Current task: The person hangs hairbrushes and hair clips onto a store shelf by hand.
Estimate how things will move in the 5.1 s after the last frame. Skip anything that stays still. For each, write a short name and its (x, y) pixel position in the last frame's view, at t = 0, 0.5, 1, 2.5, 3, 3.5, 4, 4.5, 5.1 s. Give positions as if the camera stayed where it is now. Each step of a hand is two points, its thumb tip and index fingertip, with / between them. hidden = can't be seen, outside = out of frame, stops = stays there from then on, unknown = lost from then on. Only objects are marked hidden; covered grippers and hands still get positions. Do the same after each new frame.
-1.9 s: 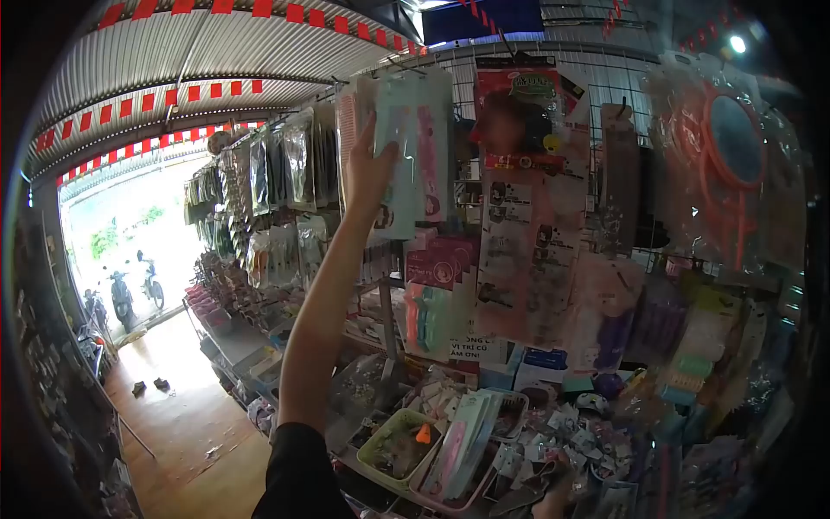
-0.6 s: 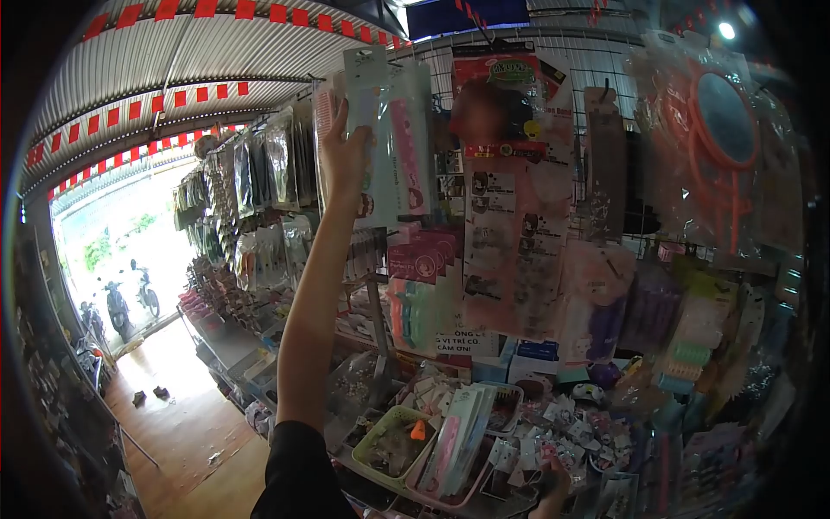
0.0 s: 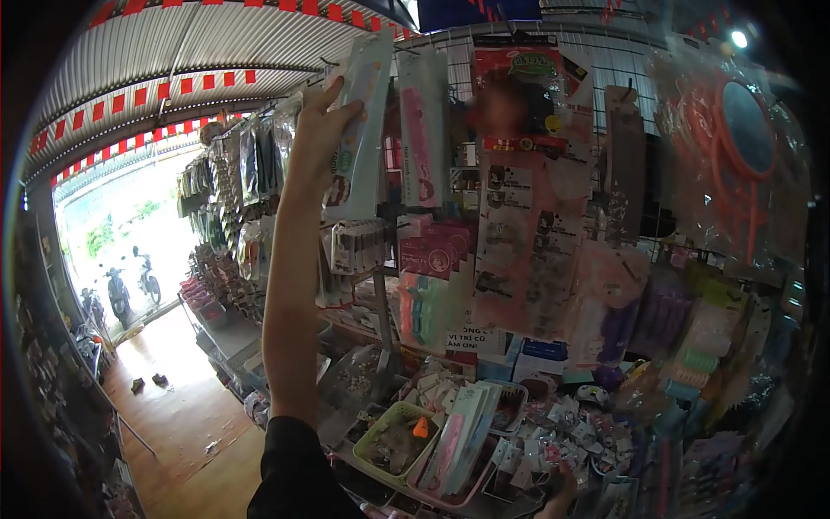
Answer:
gray cleaning cloth: (547, 487) (531, 483) (535, 486) (441, 492) (458, 481) (479, 458) (521, 424) (520, 409) (533, 425)
mint-green comb package: (359, 128) (396, 133) (417, 169) stops
pink comb package: (450, 439) (450, 439) (462, 419) (403, 441) (426, 447) (494, 443) (492, 481) (475, 479) (421, 464)
left hand: (361, 101)/(344, 85) (404, 116)/(382, 93) (478, 445)/(476, 430) (426, 453)/(406, 440) (424, 455)/(424, 449) (444, 493)/(431, 479) outside outside (405, 428)/(406, 443)
right hand: (558, 470)/(553, 461) (541, 464)/(526, 460) (569, 476)/(553, 458) (438, 509)/(444, 486) (451, 502)/(454, 502) (470, 468)/(477, 448) (518, 422)/(526, 407) (502, 413)/(510, 404) (543, 415)/(554, 402)

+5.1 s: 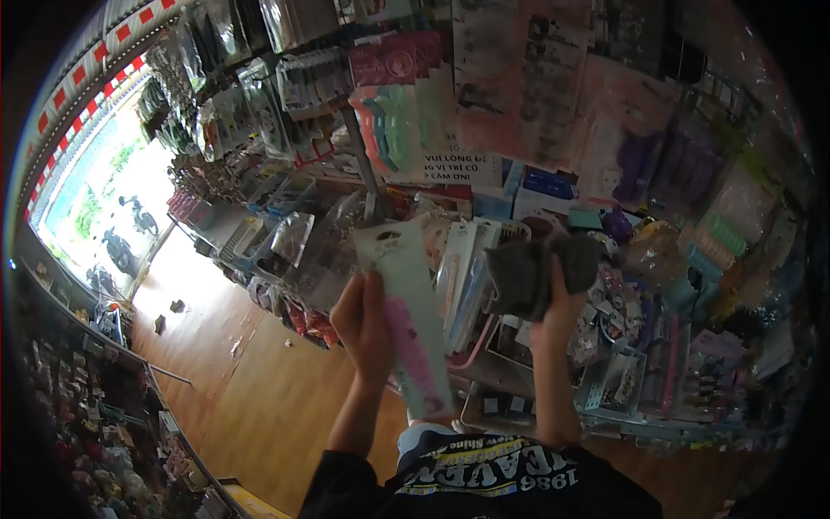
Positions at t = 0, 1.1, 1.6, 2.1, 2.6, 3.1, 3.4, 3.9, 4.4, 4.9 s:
gray cleaning cloth: (538, 272) (541, 344) (541, 350) (529, 354) (514, 341) (439, 334) (425, 368) (418, 354) (400, 346) (432, 373)
pink comb package: (407, 324) outside outside outside stops
orange-patterned comb package: (453, 272) (453, 272) (453, 272) (453, 272) (451, 289) (397, 268) (355, 303) (406, 340) (384, 332) (346, 310)
left hand: (379, 279)/(383, 298) outside outside (300, 124)/(288, 120) (451, 287)/(435, 270) (394, 286)/(390, 278) (351, 308)/(342, 292) (398, 349)/(370, 306) (373, 339)/(344, 299) (341, 314)/(308, 285)
right hand: (550, 260)/(561, 245) (550, 333)/(562, 321) (548, 340)/(563, 330) (562, 349)/(555, 332) (537, 329)/(533, 348) (435, 362)/(447, 352) (426, 397)/(431, 359) (405, 382)/(408, 357) (398, 341)/(396, 323) (451, 406)/(432, 374)

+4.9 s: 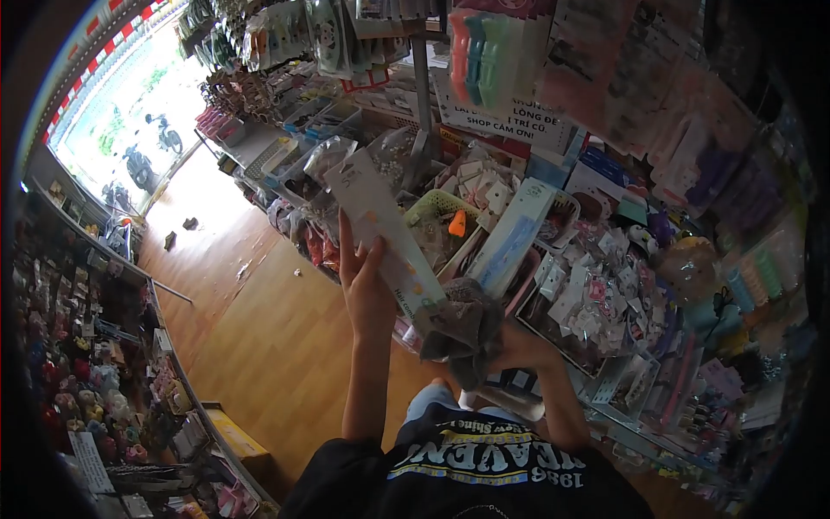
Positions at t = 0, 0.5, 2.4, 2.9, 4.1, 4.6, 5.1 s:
gray cleaning cloth: (463, 330) (450, 319) (608, 289) (587, 321) (599, 304) (501, 260) (508, 185)
orange-patterned comb package: (386, 243) (414, 209) (404, 229) hidden hidden hidden hidden
blue comb package: (511, 243) (511, 243) (511, 243) (511, 243) (509, 239) (502, 194) (478, 238)
left hand: (383, 246)/(349, 208) (410, 221)/(383, 178) (385, 262)/(371, 234) unknown
right hand: (475, 370)/(462, 331) (450, 325)/(451, 299) (624, 276)/(618, 262) (604, 308)/(597, 290) (603, 343)/(594, 315) (457, 304)/(496, 254) (487, 186)/(519, 160)

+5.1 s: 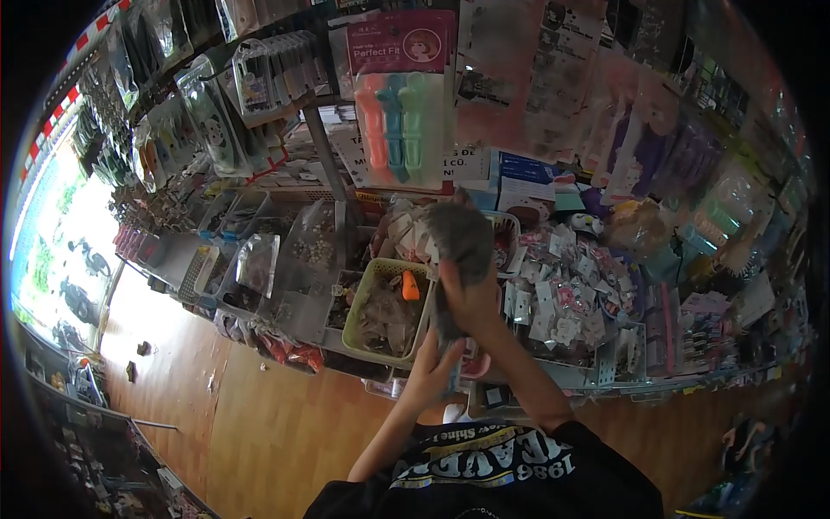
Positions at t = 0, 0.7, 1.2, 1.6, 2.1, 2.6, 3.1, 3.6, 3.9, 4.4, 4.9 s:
gray cleaning cloth: (459, 253) (475, 295) (540, 263) (577, 259) (439, 342) (469, 349) (468, 361) (470, 355) (461, 335) (535, 340) (506, 341)
blue comb package: (446, 311) (459, 312) (489, 328) (383, 283) (295, 31) outside outside outside outside hidden hidden
blue comb package: hidden hidden (468, 275) (468, 275) (468, 275) (468, 275) (468, 275) (468, 275) (468, 275) (455, 284) (442, 283)
left hand: (458, 343)/(452, 314) (446, 337)/(433, 314) (460, 369)/(446, 371) (393, 344)/(382, 331) (295, 144)/(283, 114) unknown
right hand: (442, 266)/(460, 219) (467, 260)/(460, 255) (508, 257)/(507, 259) (623, 227)/(591, 211) (403, 360)/(415, 304) (453, 345)/(451, 329) (471, 340)/(465, 340) (474, 337)/(468, 336) (510, 324)/(500, 315) (570, 338)/(556, 321) (493, 399)/(487, 360)

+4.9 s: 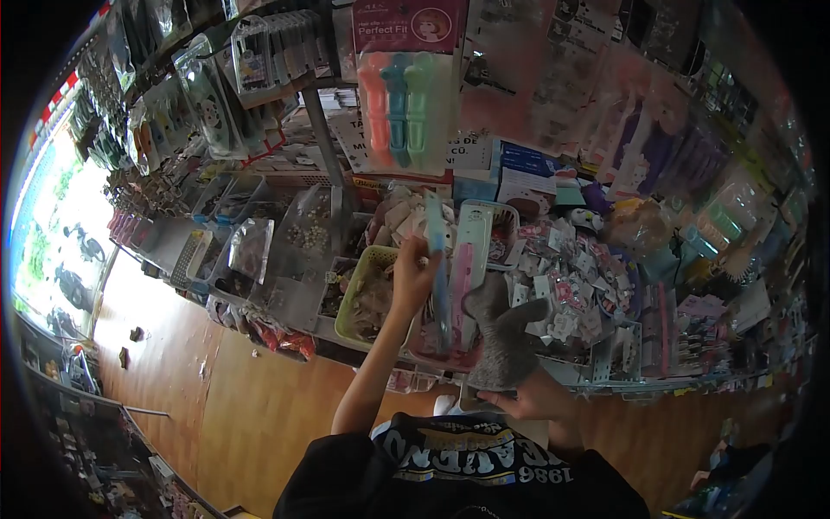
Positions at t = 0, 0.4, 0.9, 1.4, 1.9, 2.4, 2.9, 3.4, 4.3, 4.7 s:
gray cleaning cloth: (503, 335) (489, 333) (436, 354) (440, 343) (424, 330) (425, 293) (458, 275) (490, 290) (490, 308) (518, 311)
blue comb package: (438, 272) (390, 256) (393, 275) (432, 286) (430, 287) (417, 329) (408, 328) outside hidden outside
left hand: (441, 257)/(428, 250) (378, 261)/(371, 250) (389, 284)/(377, 286) (401, 330)/(393, 317) (407, 393)/(406, 388) (408, 400)/(407, 395) (407, 388)/(411, 384) (208, 81)/(215, 85) unknown
right hand: (488, 394)/(483, 354) (471, 353)/(470, 317) (434, 341)/(434, 321) (438, 324)/(446, 296) (431, 297)/(435, 280) (429, 268)/(435, 249) (477, 255)/(452, 248) (497, 255)/(472, 243) (458, 304)/(471, 279) (559, 286)/(538, 279)

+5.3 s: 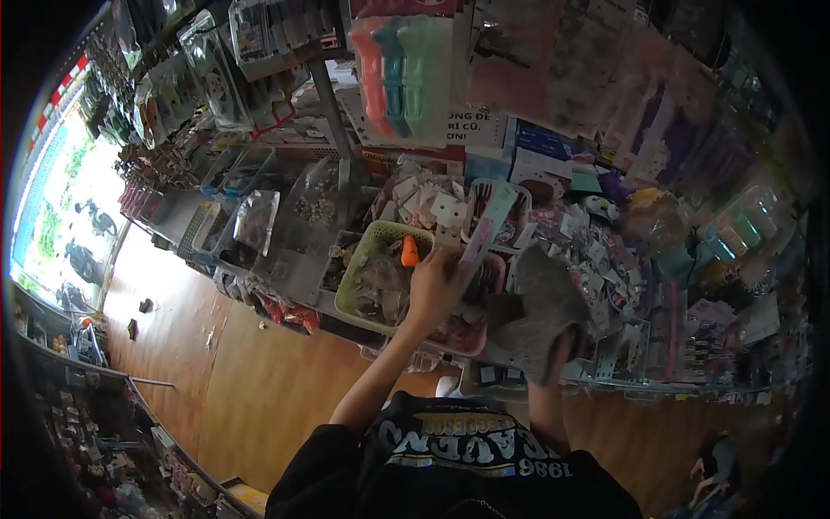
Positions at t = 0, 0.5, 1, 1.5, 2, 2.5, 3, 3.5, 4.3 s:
gray cleaning cloth: (539, 314) (492, 313) (456, 335) (458, 323) (448, 304) (437, 314) (489, 281) (531, 251) (480, 287)
pink comb package: (476, 247) (438, 245) (439, 256) (458, 247) (496, 259) (458, 273) (453, 329) (433, 348) (412, 350)
left hand: (464, 269)/(451, 252) (425, 264)/(425, 256) (423, 294)/(419, 271) (442, 346)/(431, 311) (371, 329)/(374, 320) (407, 353)/(406, 347) (401, 409)/(400, 401) (369, 420)/(372, 411) (360, 421)/(362, 413)
right hand: (565, 325)/(559, 302) (484, 328)/(489, 310) (434, 323)/(440, 305) (448, 303)/(454, 293) (461, 300)/(448, 284) (440, 302)/(448, 283) (494, 256)/(505, 238) (552, 214)/(524, 209) (477, 272)/(476, 245)

